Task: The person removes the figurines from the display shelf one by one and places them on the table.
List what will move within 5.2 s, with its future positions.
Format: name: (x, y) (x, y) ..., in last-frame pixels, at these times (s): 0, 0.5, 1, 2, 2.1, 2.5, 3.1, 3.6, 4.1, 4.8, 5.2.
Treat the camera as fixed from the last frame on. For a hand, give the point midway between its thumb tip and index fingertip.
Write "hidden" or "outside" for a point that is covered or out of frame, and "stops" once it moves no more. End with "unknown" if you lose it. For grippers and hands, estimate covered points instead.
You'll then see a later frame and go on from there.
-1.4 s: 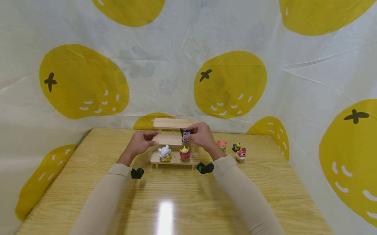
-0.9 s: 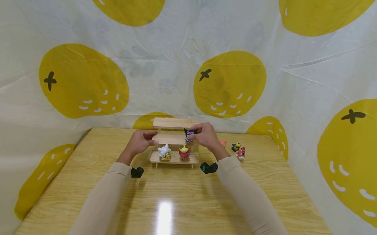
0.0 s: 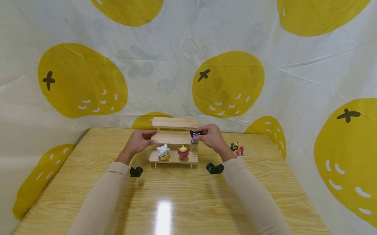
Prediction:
black and purple figurine: (195, 137) (199, 138) (203, 140) (210, 143) (210, 144) (213, 146) (217, 147) (219, 149) (219, 149) stops
right hand: (197, 135) (201, 137) (205, 139) (213, 142) (213, 143) (216, 144) (220, 146) (223, 147) stops

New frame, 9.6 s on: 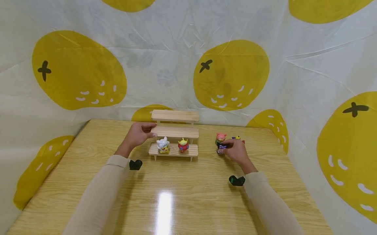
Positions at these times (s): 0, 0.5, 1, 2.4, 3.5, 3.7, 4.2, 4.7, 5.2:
green alien figurine in red outfit: (183, 146) (183, 146) (183, 146) (184, 146) (189, 146) (191, 146) (199, 149) (206, 150) (214, 152)
right hand: (224, 148) (226, 146) (229, 142) (188, 146) (189, 146) (192, 147) (200, 149) (208, 150) (216, 151)

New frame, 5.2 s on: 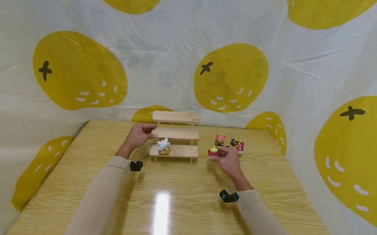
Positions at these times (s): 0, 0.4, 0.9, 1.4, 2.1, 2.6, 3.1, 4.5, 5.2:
green alien figurine in red outfit: (213, 153) (220, 154) (226, 155) (231, 156) (236, 156) (238, 156) (239, 156) (242, 157) (242, 156)
right hand: (216, 152) (222, 154) (228, 155) (233, 156) (238, 156) (241, 156) (242, 156) (244, 157) (245, 157)

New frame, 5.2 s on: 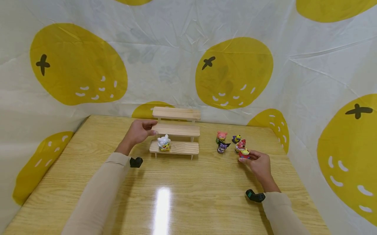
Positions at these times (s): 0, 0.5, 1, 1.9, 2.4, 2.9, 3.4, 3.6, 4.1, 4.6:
right hand: (247, 155) (247, 155) (247, 155) (247, 156) (258, 151) (248, 148) (220, 149) (209, 149) (191, 147) (175, 144)

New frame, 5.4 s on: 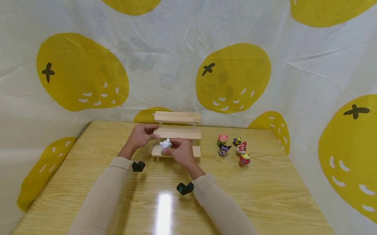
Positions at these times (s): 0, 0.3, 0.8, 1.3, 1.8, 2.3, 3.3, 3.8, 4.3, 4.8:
white and yellow figurine: (166, 146) (167, 146) (173, 148) (180, 148) (187, 148) (194, 149) (205, 151) (209, 153) (213, 153) (216, 155)
right hand: (167, 146) (168, 146) (175, 148) (181, 148) (190, 148) (197, 149) (209, 151) (214, 153) (218, 154) (221, 155)

